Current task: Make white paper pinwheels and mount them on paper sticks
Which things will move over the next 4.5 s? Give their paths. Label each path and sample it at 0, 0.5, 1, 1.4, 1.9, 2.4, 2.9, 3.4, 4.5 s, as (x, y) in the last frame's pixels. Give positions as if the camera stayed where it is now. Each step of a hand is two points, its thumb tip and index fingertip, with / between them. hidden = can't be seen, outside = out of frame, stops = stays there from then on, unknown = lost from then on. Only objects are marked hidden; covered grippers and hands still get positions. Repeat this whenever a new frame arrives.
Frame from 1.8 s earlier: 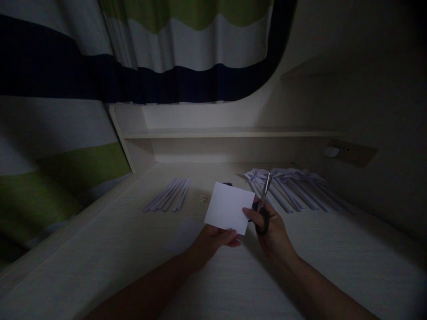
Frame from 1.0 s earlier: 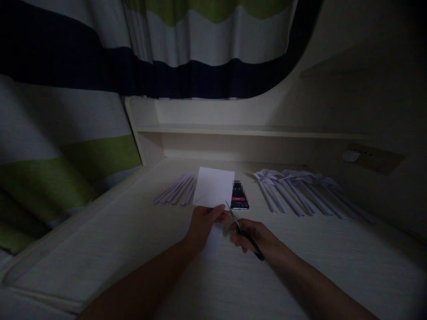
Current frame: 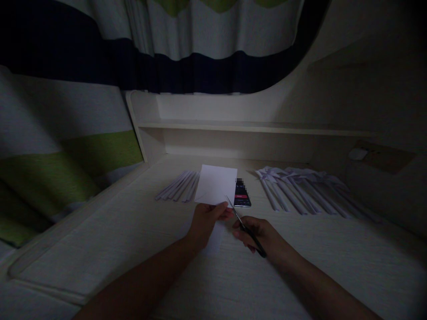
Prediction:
white pinwheel paper: (217, 186) (221, 188) (222, 190) (221, 189) (220, 188) (244, 212) (246, 211) (238, 204) (212, 186)
black-handled scissors: (245, 228) (246, 227) (247, 227) (246, 227) (245, 227) (279, 202) (278, 202) (276, 207) (246, 228)
left hand: (228, 203)/(231, 210) (232, 207)/(234, 212) (234, 209)/(236, 216) (233, 209)/(235, 216) (232, 207)/(233, 212) (242, 235)/(243, 230) (232, 215)/(235, 221) (250, 225)/(252, 234) (228, 203)/(230, 208)
right hand: (232, 231)/(235, 232) (234, 232)/(234, 229) (234, 231)/(234, 230) (234, 229)/(239, 233) (233, 233)/(238, 232) (267, 198)/(258, 201) (263, 204)/(265, 197) (257, 207)/(263, 201) (233, 234)/(233, 230)

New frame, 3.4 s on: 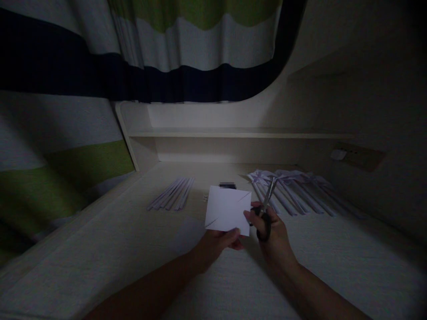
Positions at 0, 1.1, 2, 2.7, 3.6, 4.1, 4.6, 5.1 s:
white pinwheel paper: (228, 210) (203, 194) (205, 194) (211, 196) (212, 197) (214, 195) (210, 205) (190, 193)
black-handled scissors: (264, 211) (236, 234) (236, 235) (237, 234) (238, 234) (247, 230) (247, 241) (238, 231)
left hand: (240, 231)/(244, 239) (218, 210)/(221, 215) (219, 211)/(222, 216) (224, 217)/(227, 222) (227, 218)/(227, 220) (194, 193)/(202, 195) (209, 208)/(210, 204) (191, 198)/(189, 193)
right hand: (246, 213)/(252, 206) (225, 241)/(225, 236) (225, 239)/(228, 240) (227, 240)/(227, 235) (227, 239)/(233, 242) (236, 236)/(244, 239) (235, 241)/(240, 244) (241, 242)/(238, 233)

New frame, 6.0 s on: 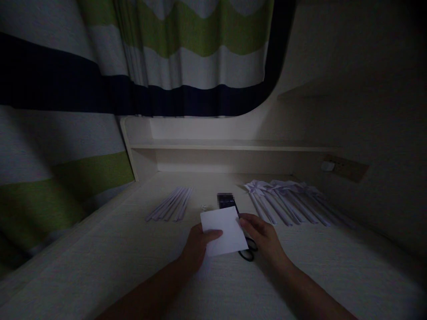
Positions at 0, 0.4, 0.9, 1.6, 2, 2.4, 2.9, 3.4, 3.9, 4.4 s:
white pinwheel paper: (223, 231) (225, 238) (223, 239) (223, 239) (228, 242) (230, 237) (229, 236) (232, 250) (228, 253) (228, 254)
left hand: (223, 233)/(225, 226) (225, 240)/(228, 228) (223, 231)/(227, 226) (224, 237)/(224, 228) (226, 243)/(226, 231) (227, 239)/(221, 223) (226, 238)/(223, 225) (231, 253)/(227, 234) (229, 253)/(229, 238) (228, 254)/(230, 240)
right hand: (242, 220)/(237, 218) (241, 235)/(235, 232) (236, 241)/(231, 239) (236, 243)/(231, 240) (231, 237)/(234, 240) (232, 236)/(239, 238) (230, 236)/(237, 238) unknown

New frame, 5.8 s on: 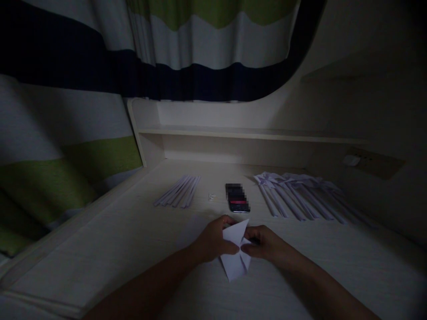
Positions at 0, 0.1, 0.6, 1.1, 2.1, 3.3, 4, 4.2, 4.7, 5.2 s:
white pinwheel paper: (238, 248) (237, 243) (238, 224) (238, 228) (239, 246) (240, 244) (239, 251) (238, 241) (240, 225) (242, 233)
left hand: (237, 253)/(236, 228) (238, 247)/(234, 223) (239, 231)/(241, 229) (236, 233)/(238, 231) (238, 248)/(238, 245) (238, 246)/(239, 241) (236, 254)/(232, 254) (238, 242)/(235, 236) (242, 231)/(245, 225) (241, 237)/(242, 236)
right hand: (242, 250)/(239, 250) (242, 246)/(237, 244) (242, 227)/(242, 226) (253, 214)/(253, 209) (251, 241)/(242, 240) (253, 242)/(239, 246) (243, 253)/(234, 249) (241, 246)/(234, 241) (242, 227)/(242, 225) (254, 213)/(252, 210)

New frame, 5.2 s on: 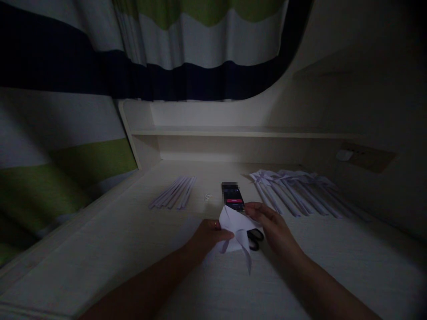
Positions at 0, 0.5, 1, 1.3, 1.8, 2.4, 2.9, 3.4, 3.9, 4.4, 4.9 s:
white pinwheel paper: (236, 232) (235, 245) (234, 245) (234, 245) (234, 245) (235, 244) (232, 234) (234, 228) (235, 227) (221, 216) (219, 214)
left hand: (235, 237)/(236, 235) (235, 246)/(234, 246) (233, 246)/(235, 243) (234, 246)/(235, 244) (234, 247)/(236, 243) (236, 240)/(237, 242) (232, 234)/(234, 232) (234, 230)/(238, 226) (235, 229)/(237, 228) (221, 216)/(223, 215) (217, 215)/(218, 217)
right hand: (248, 211)/(246, 209) (243, 233)/(239, 236) (243, 239)/(236, 241) (242, 239)/(243, 242) (242, 240)/(244, 243) (240, 241)/(238, 243) (249, 232)/(236, 223) (233, 227)/(234, 234) (234, 225)/(234, 230) (252, 231)/(244, 226) (254, 233)/(245, 233)

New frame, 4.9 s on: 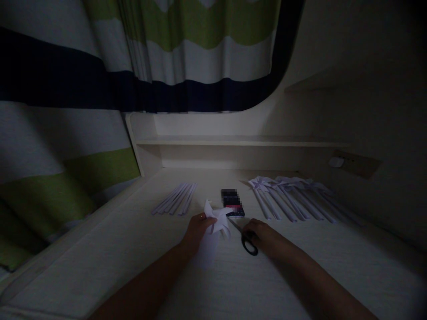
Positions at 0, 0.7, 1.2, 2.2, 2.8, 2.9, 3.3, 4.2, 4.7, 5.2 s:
white pinwheel paper: (219, 219) (219, 219) (217, 217) (225, 229) stops
black-handled scissors: (246, 236) (250, 238) (257, 222) (250, 238) (249, 249) (249, 249) (250, 253) (247, 238) (253, 254) (254, 247)
left hand: (217, 220)/(218, 222) (217, 220)/(218, 222) (216, 219)/(217, 219) (224, 228)/(225, 231) (224, 229)/(223, 234) (224, 229)/(223, 234) (224, 231)/(225, 233) (223, 226)/(222, 234) (223, 232)/(222, 236) (223, 228)/(223, 231)
right hand: (253, 237)/(244, 237) (259, 236)/(246, 229) (247, 224)/(244, 225) (236, 234)/(238, 241) (239, 243)/(233, 244) (239, 244)/(234, 246) (239, 244)/(235, 249) (233, 228)/(236, 241) (239, 246)/(235, 248) (238, 241)/(232, 240)

